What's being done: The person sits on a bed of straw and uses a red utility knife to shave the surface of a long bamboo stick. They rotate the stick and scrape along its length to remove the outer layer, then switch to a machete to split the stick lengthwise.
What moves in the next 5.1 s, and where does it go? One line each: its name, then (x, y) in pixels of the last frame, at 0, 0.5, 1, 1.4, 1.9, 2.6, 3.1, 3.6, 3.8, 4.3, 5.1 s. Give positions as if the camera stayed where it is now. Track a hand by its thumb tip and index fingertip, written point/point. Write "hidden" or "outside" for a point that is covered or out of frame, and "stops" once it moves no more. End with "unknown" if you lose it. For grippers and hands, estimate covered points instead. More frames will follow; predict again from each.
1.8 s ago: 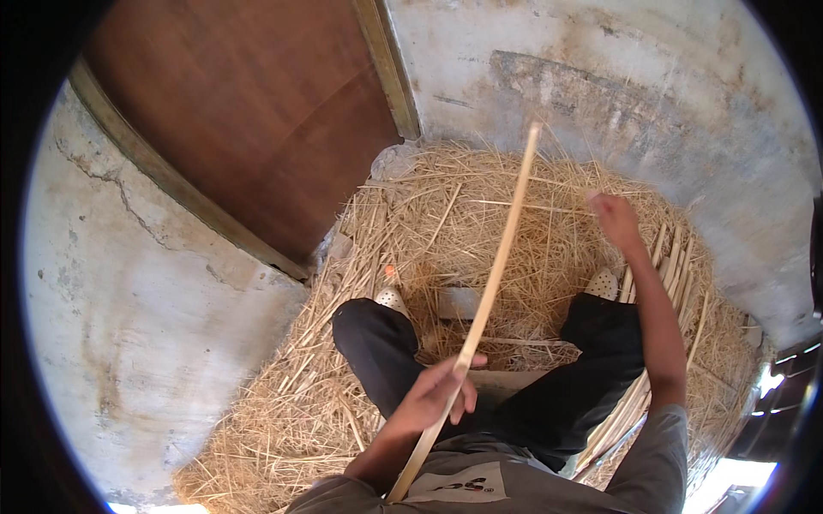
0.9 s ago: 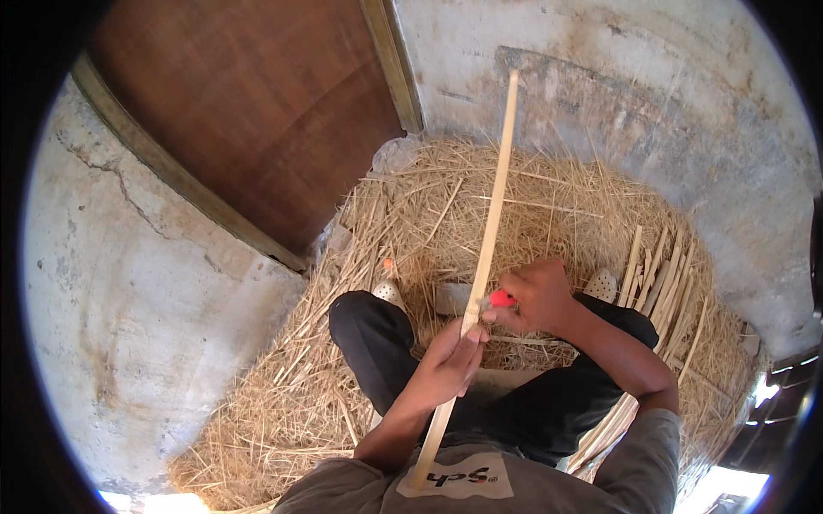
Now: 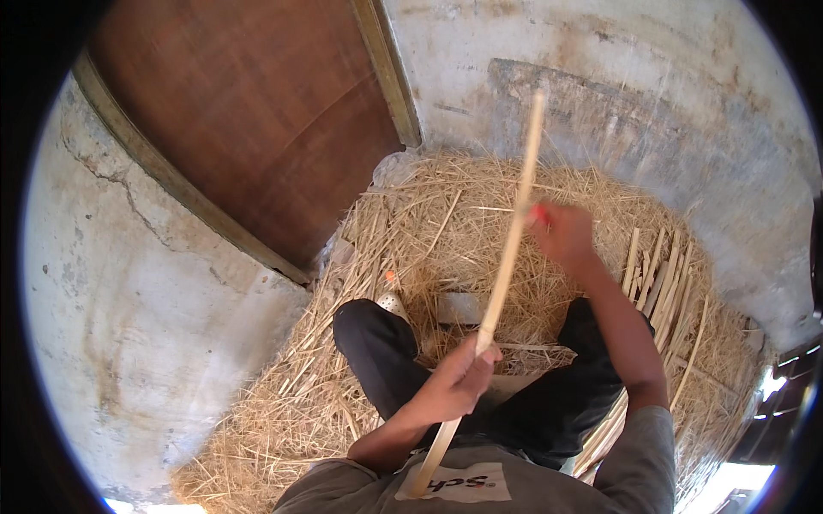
long bamboo strip: (499, 293) (488, 288) (497, 287) (513, 311) (501, 290) (482, 288) (494, 294) (516, 313) (510, 312) (458, 316) (473, 289)
red utility knife: (539, 213) (496, 312) (526, 249) (582, 195) (525, 263) (503, 283) (511, 287) (585, 187) (594, 182) (587, 206) (501, 269)
left hand: (489, 350)/(497, 358) (468, 332)/(477, 339) (475, 339)/(477, 349) (470, 381)/(468, 397) (483, 350)/(493, 365) (475, 341)/(483, 353) (483, 347)/(491, 362) (490, 376)/(491, 392) (471, 394)/(469, 407) (436, 398)/(442, 404) (471, 367)/(475, 361)
right hand: (521, 222)/(546, 226) (480, 331)/(509, 307) (508, 268)/(537, 261) (560, 201)/(573, 203) (500, 278)/(521, 275) (486, 307)/(517, 290) (504, 284)/(532, 273) (572, 185)/(585, 194) (584, 178)/(595, 187) (576, 197)/(585, 209) (480, 287)/(513, 275)

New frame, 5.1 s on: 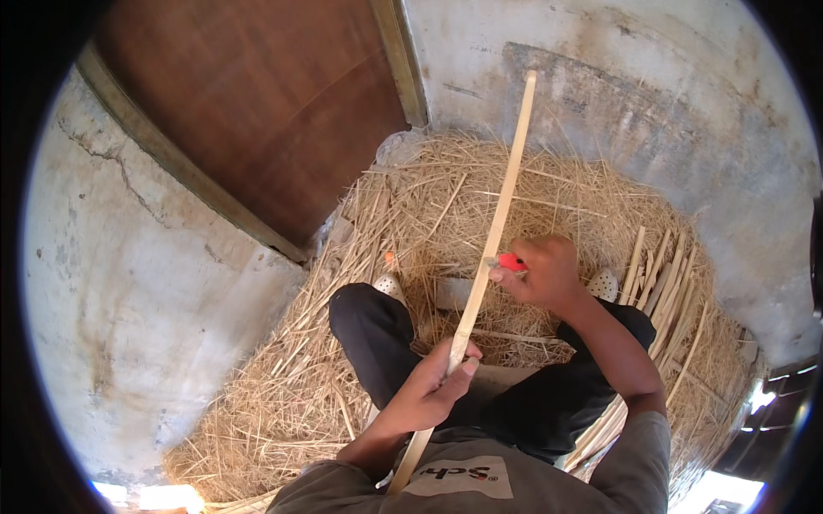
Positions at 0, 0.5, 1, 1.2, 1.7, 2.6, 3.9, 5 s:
long bamboo strip: (480, 283) (487, 289) (490, 288) (495, 296) (510, 330) (476, 294) (462, 289) (461, 289)
red utility knife: (509, 262) (525, 238) (521, 254) (553, 193) (612, 156) (499, 277) (485, 282) (485, 281)
left hand: (472, 364)/(476, 358) (475, 377)/(475, 376) (476, 382)/(475, 382) (477, 390)/(476, 390) (466, 424)/(470, 423) (470, 368)/(473, 368) (453, 356)/(455, 359) (442, 354)/(447, 374)
right hand: (487, 280)/(521, 269) (510, 243)/(542, 239) (505, 263)/(536, 251) (533, 201)/(555, 204) (598, 148)/(601, 163) (479, 297)/(515, 284) (467, 294)/(498, 276) (467, 299)/(501, 286)

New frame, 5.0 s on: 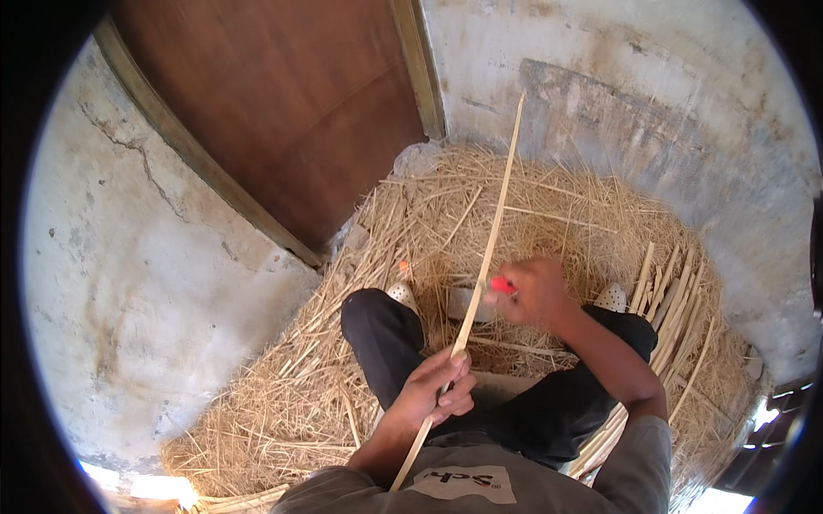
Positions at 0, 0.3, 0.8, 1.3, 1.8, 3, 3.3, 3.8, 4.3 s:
long bamboo strip: (478, 290) (482, 293) (491, 311) (473, 348) (454, 282) (475, 293) (469, 296) (473, 302) (483, 323)
red utility knife: (500, 285) (512, 256) (558, 173) (604, 198) (495, 235) (511, 230) (499, 254) (527, 198) (577, 165)
left hand: (457, 353)/(461, 372) (467, 358)/(470, 379) (453, 397)/(456, 412) (430, 450)/(437, 449) (455, 331)/(466, 336) (479, 355)/(475, 361) (470, 358)/(468, 365) (465, 379)/(460, 378) (441, 427)/(440, 424)
right hand: (483, 301)/(516, 291) (499, 260)/(529, 254) (548, 168)/(565, 180) (600, 189)/(611, 206) (494, 246)/(502, 233) (496, 238)/(529, 236) (488, 255)/(523, 250) (510, 203)/(540, 204) (557, 162)/(576, 175)

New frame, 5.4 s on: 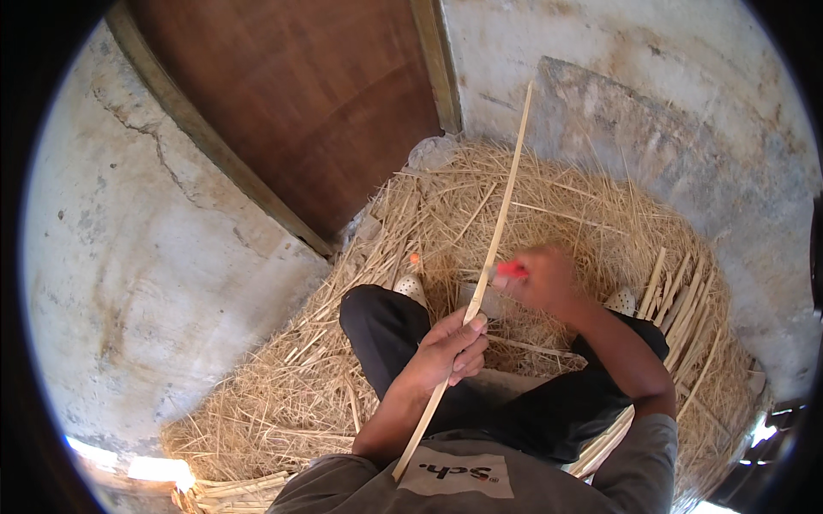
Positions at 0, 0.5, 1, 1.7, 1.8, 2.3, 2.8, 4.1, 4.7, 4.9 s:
long bamboo strip: (484, 280) (485, 272) (480, 276) (487, 306) (477, 308) (482, 294) (484, 297) (439, 316) (486, 281) (486, 280)
red utility knife: (509, 270) (495, 293) (505, 267) (536, 235) (515, 269) (500, 296) (515, 269) hidden (511, 276) (505, 288)
left hand: (476, 313)/(483, 328) (472, 313)/(478, 329) (475, 318)/(480, 334) (464, 375)/(466, 379) (461, 370)/(463, 375) (476, 354)/(480, 357) (479, 363)/(478, 370) (413, 404)/(416, 404) (490, 331)/(487, 336) (489, 335)/(484, 338)
right hand: (488, 294)/(519, 278) (482, 298)/(518, 285) (485, 287)/(521, 269) (516, 251)/(548, 248) (498, 284)/(529, 275) (488, 303)/(515, 290) (499, 281)/(531, 267) (639, 186)/(651, 213) (494, 300)/(526, 278) (490, 305)/(525, 280)

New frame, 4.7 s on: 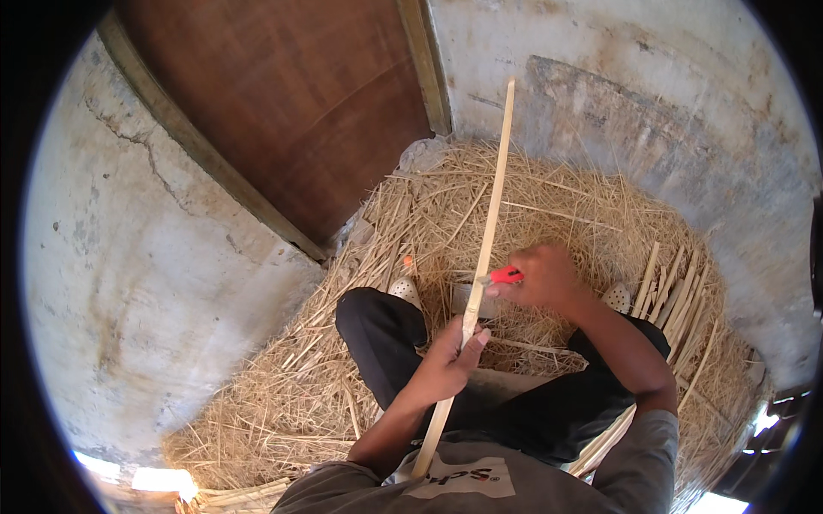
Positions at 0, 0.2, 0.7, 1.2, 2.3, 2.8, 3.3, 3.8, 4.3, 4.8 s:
long bamboo strip: (478, 281) (479, 280) (482, 299) (474, 287) (510, 322) (499, 345) (488, 262) (495, 267) (481, 273) (481, 292)
red utility knife: (504, 276) (498, 288) (543, 217) (511, 241) (598, 174) (660, 209) (518, 273) (516, 267) (512, 248) (531, 217)
left hand: (484, 332)/(481, 336) (483, 335)/(479, 338) (473, 361)/(470, 362) (471, 340)/(471, 349) (465, 425)/(461, 422) (442, 444)/(443, 442) (489, 324)/(489, 320) (491, 338)/(486, 337) (481, 339)/(475, 339) (468, 374)/(461, 369)
right hand: (488, 301)/(519, 277) (484, 306)/(518, 280) (521, 224)/(548, 228) (490, 262)/(524, 255) (576, 167)/(596, 186) (649, 189)/(658, 214) (505, 283)/(538, 268) (495, 293)/(535, 270) (497, 255)/(533, 243) (513, 222)/(544, 219)

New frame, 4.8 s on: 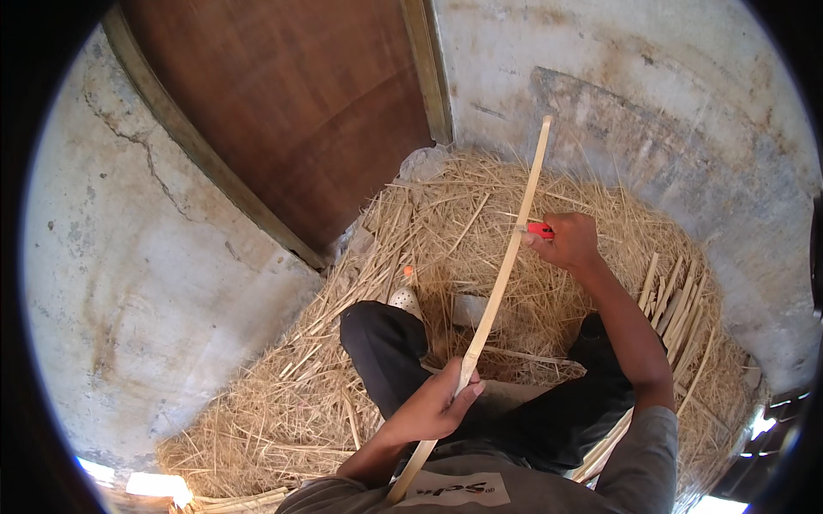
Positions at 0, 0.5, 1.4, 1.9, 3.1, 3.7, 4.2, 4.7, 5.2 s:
long bamboo strip: (492, 306) (513, 334) (490, 293) (496, 283) (486, 295) (512, 328) (473, 308) (484, 312) (502, 338)
red utility knife: (539, 230) (604, 184) (572, 220) (523, 267) (501, 295) (587, 204) (504, 283) (514, 275) (595, 202)
left hand: (480, 387)/(473, 382) (471, 431)/(466, 421) (472, 366)/(478, 358) (483, 345)/(489, 319) (468, 361)/(464, 327) (476, 398)/(480, 365) (456, 371)/(453, 332) (460, 377)/(461, 339) (450, 421)/(458, 383)
right hand: (521, 235)/(551, 232) (586, 176)/(599, 193) (555, 223)/(570, 228) (498, 293)/(534, 276) (489, 301)/(522, 284) (562, 200)/(579, 224) (487, 300)/(515, 287) (505, 275)/(532, 268) (582, 191)/(593, 208)

